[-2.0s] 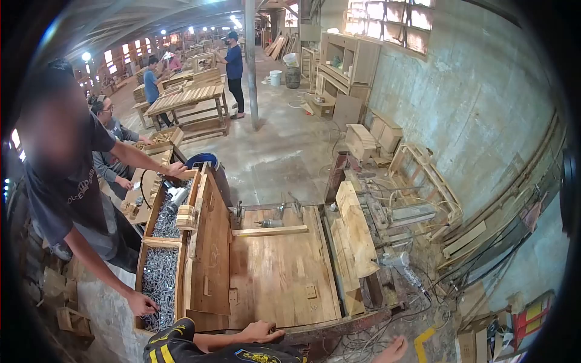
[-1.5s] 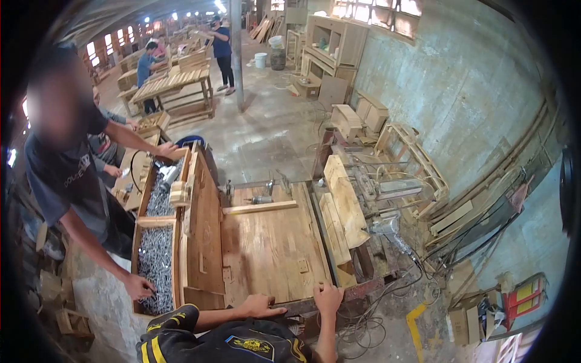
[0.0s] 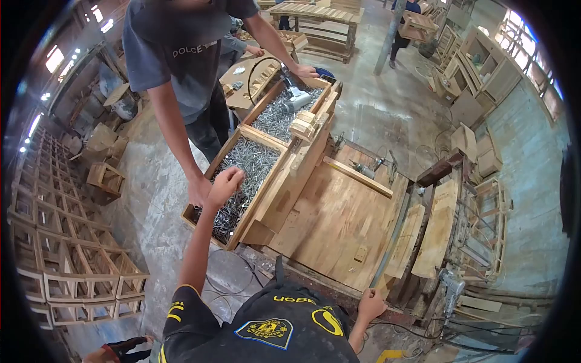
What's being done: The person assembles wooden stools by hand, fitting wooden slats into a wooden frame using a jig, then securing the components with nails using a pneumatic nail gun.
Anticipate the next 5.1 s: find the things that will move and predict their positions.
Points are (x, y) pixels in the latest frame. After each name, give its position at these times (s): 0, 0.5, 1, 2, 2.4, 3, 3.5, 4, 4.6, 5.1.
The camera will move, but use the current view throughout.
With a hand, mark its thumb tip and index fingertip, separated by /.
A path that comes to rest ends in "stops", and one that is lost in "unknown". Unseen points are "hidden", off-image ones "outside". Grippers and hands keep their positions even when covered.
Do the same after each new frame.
handful of metal screws: (232, 177) (232, 174) (237, 186) (274, 257) (267, 253) (293, 249) (312, 246) (336, 244) (336, 257) hidden
left hand: (241, 173)/(240, 180) (227, 163)/(236, 168) (239, 189)/(240, 174) (278, 246)/(283, 241) (266, 239)/(271, 234) (309, 231)/(318, 232) (315, 233)/(319, 237) (347, 234)/(344, 241) (346, 255)/(343, 262) (342, 256)/(334, 267)
right hand: (370, 290)/(370, 292) (370, 289)/(370, 292) (364, 264)/(364, 263) (241, 188)/(243, 186) (244, 185)/(245, 182) (312, 242)/(315, 238) (351, 247)/(355, 239) (455, 295)/(472, 289) (442, 290)/(446, 286) (440, 291)/(441, 287)

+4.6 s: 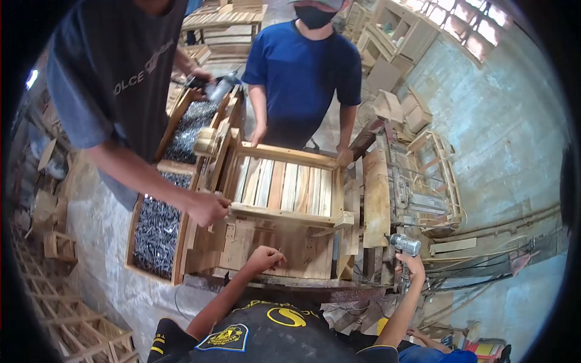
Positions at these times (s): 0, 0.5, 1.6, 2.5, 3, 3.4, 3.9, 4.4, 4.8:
silver pneumatic screw gun: (406, 244) (405, 245) (278, 287) (295, 272) (321, 264) (318, 255) (327, 246) (389, 159) (342, 110)
handful of metal screws: (275, 260) hidden (260, 268) (281, 242) hidden hidden hidden hidden hidden
left hand: (284, 255)/(284, 262) (279, 258)/(277, 270) (265, 252)/(264, 260) (281, 227)/(286, 236) (308, 163)/(310, 165) (328, 158)/(332, 161) (329, 158)/(333, 161) (319, 154)/(323, 153) (302, 145)/(301, 146)
right hand: (399, 256)/(402, 249) (397, 257)/(397, 253) (275, 301)/(279, 285) (287, 286)/(295, 275) (316, 275)/(325, 266) (315, 266)/(320, 258) (332, 259)/(323, 257) (406, 157)/(381, 164) (342, 114)/(345, 112)

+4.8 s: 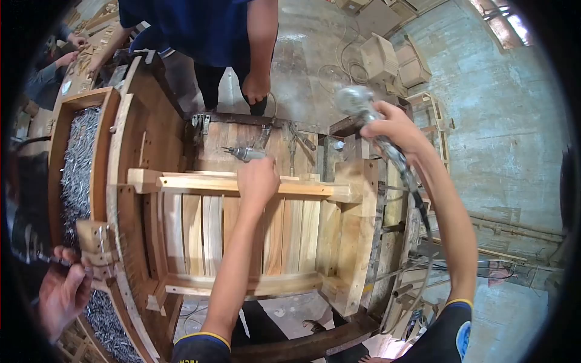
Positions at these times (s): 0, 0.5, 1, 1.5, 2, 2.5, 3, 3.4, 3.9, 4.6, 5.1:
silver pneumatic screw gun: (360, 107) (303, 156) (309, 155) (302, 158) (302, 158) (304, 159) (305, 148) (393, 149) outside (352, 350) (351, 328)
handful of metal screws: hidden hidden hidden hidden (311, 307) (307, 304) (305, 305) (303, 316) (300, 331) (321, 317) (322, 306)
left hand: (271, 165)/(269, 164) (267, 161)/(265, 163) (267, 161)/(265, 163) (310, 301)/(320, 293) (312, 292)/(303, 302) (306, 291)/(299, 299) (305, 291)/(299, 299) (307, 305)/(310, 308) (305, 326)/(305, 330) (323, 302)/(327, 311) (321, 289)/(329, 295)
right hand: (366, 130)/(367, 115) (327, 168)/(324, 157) (334, 169)/(333, 163) (330, 167)/(325, 161) (329, 171)/(323, 164) (325, 175)/(321, 164) (329, 150)/(322, 131) (392, 211)/(408, 163) outside outside/(342, 356) (345, 343)/(346, 337)

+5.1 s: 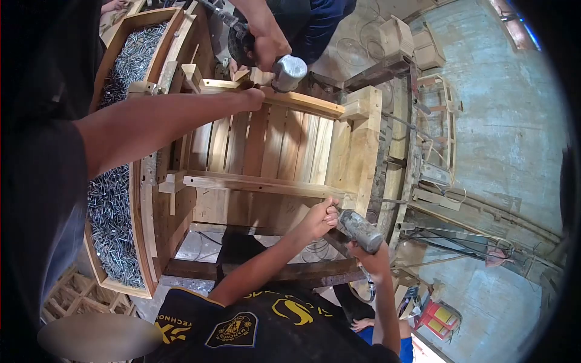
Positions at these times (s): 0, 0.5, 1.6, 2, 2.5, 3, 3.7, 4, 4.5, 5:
silver pneumatic screw gun: (360, 231) (354, 212) (345, 210) (343, 210) (310, 239) (289, 216) (275, 194) (272, 196) (236, 226) (205, 208)
handful of metal screws: (330, 214) (329, 208) hidden hidden hidden (269, 202) (245, 208) (235, 211) (218, 215) (205, 197)
left hand: (330, 196)/(337, 203) (327, 191)/(332, 198) (274, 230)/(274, 239) (277, 219)/(276, 228) (279, 195)/(284, 205) (262, 186)/(269, 193) (249, 229)/(258, 228) (239, 235)/(244, 231) (210, 200)/(219, 206) (194, 181)/(201, 184)
right hand: (353, 249)/(354, 242) (356, 235)/(357, 225) (346, 234)/(346, 226) (344, 232)/(343, 226) (313, 258)/(310, 243) (301, 243)/(294, 229) (292, 217)/(286, 205) (288, 217)/(283, 207) (258, 251)/(245, 227) (223, 229)/(217, 213)

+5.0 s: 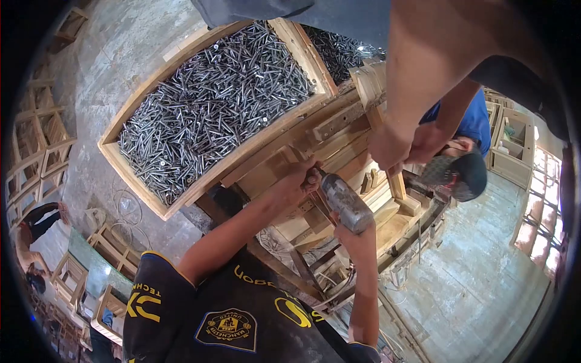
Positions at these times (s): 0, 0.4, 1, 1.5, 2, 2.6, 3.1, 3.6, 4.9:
silver pneumatic screw gun: (345, 202) (339, 175) (327, 161) (326, 169) (320, 162) stops
handful of metal screws: (311, 177) (307, 160) (294, 108) hidden hidden hidden hidden hidden hidden
small wooden corner brace: (374, 178) (374, 178) (374, 178) (374, 178) (368, 184) (351, 196) (392, 198) (393, 195) (394, 200)
small wooden corner brace: (366, 182) (366, 182) (366, 182) (366, 182) (366, 182) (366, 182) (357, 191) (345, 193) (363, 230)
left hand: (314, 156)/(319, 166) (305, 156)/(314, 161) (314, 100)/(315, 94) (332, 59)/(341, 45) (349, 151)/(351, 141) (404, 231)/(409, 226) (367, 207)/(362, 190) (360, 198)/(348, 187) (365, 237)/(364, 226)
right hand: (338, 226)/(338, 209) (337, 199)/(337, 184) (328, 183)/(330, 176) (343, 203)/(347, 186) (376, 182)/(374, 189) (362, 195)/(361, 198) (398, 204)/(394, 200) (397, 202)/(394, 198) (382, 265)/(384, 269)

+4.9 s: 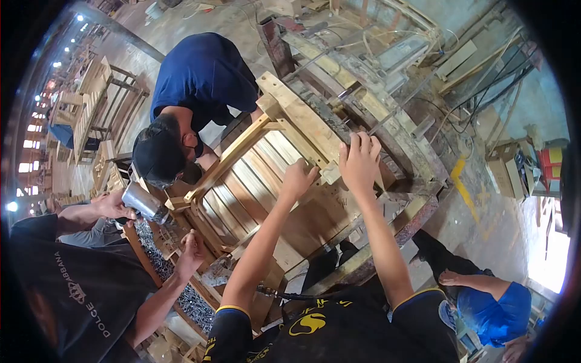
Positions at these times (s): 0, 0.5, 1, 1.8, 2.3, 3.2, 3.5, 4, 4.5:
silver pneumatic screw gun: (219, 271) (219, 271) hidden hidden hidden (218, 276) (214, 277) (309, 306) (370, 297)
small wooden corner brace: (310, 170) (312, 174) (311, 171) hidden hidden (314, 189) stops
left hand: (316, 169)/(303, 171) (312, 175)/(309, 175) (313, 174)/(306, 175) (294, 169)/(291, 168) (237, 317)/(237, 306) (180, 276)/(171, 272) (184, 312)/(166, 297) unknown
right hand: (345, 146)/(355, 136) (346, 146)/(355, 136) (342, 145)/(349, 135) (344, 174)/(357, 159) (253, 291)/(254, 269) (233, 287)/(239, 277) (230, 285)/(234, 274) (318, 316)/(310, 299) (371, 307)/(369, 300)

